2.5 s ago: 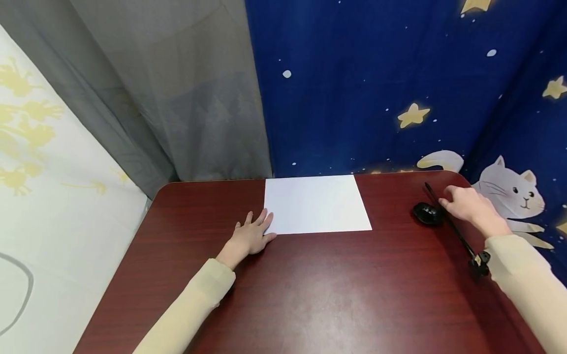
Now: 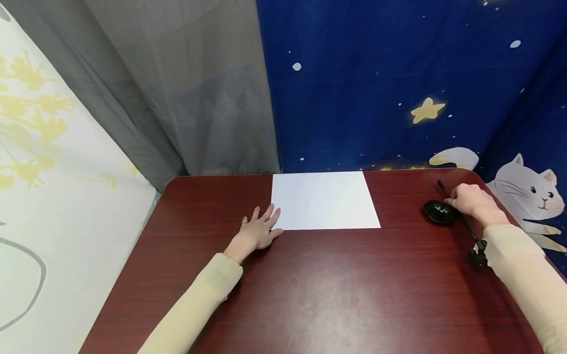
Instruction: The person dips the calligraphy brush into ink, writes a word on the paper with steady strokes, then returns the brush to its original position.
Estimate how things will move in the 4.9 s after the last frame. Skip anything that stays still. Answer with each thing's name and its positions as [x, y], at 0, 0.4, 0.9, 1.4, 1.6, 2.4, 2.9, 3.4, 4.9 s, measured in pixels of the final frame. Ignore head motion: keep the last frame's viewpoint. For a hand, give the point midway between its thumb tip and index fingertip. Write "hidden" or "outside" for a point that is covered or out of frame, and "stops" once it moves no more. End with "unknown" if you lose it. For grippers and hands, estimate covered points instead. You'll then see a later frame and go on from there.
black calligraphy brush: [465, 221] [466, 221] [469, 215] [473, 206] [474, 201] [481, 190] [478, 181] [478, 169] [472, 174]
right hand: [446, 204] [449, 203] [454, 198] [454, 182] [456, 177] [475, 158] [478, 152] [484, 148] [479, 159]

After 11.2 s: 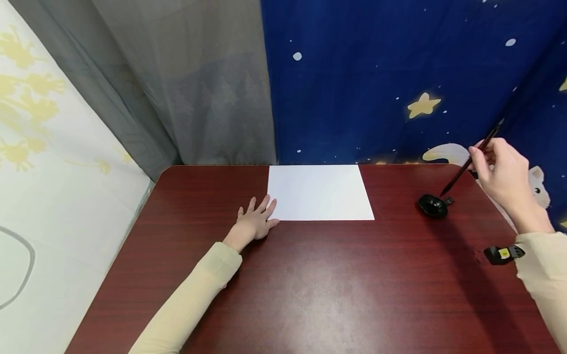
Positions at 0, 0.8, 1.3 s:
black calligraphy brush: [470, 160] [468, 148] [456, 141]
right hand: [472, 148] [470, 135] [457, 128]

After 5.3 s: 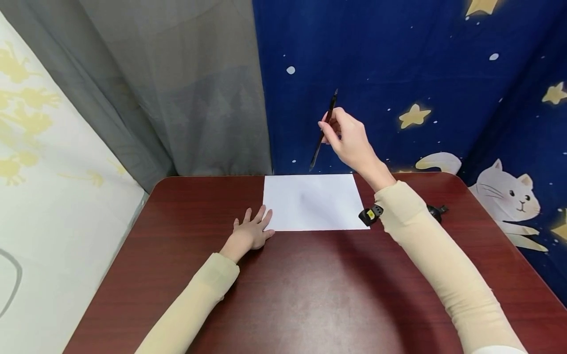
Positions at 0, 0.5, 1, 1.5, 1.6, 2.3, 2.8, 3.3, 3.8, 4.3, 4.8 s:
black calligraphy brush: [323, 134] [310, 139] [299, 144] [293, 150] [292, 151] [284, 158] [282, 161] stops
right hand: [316, 122] [302, 127] [291, 133] [285, 141] [283, 142] [275, 153] [275, 156] stops

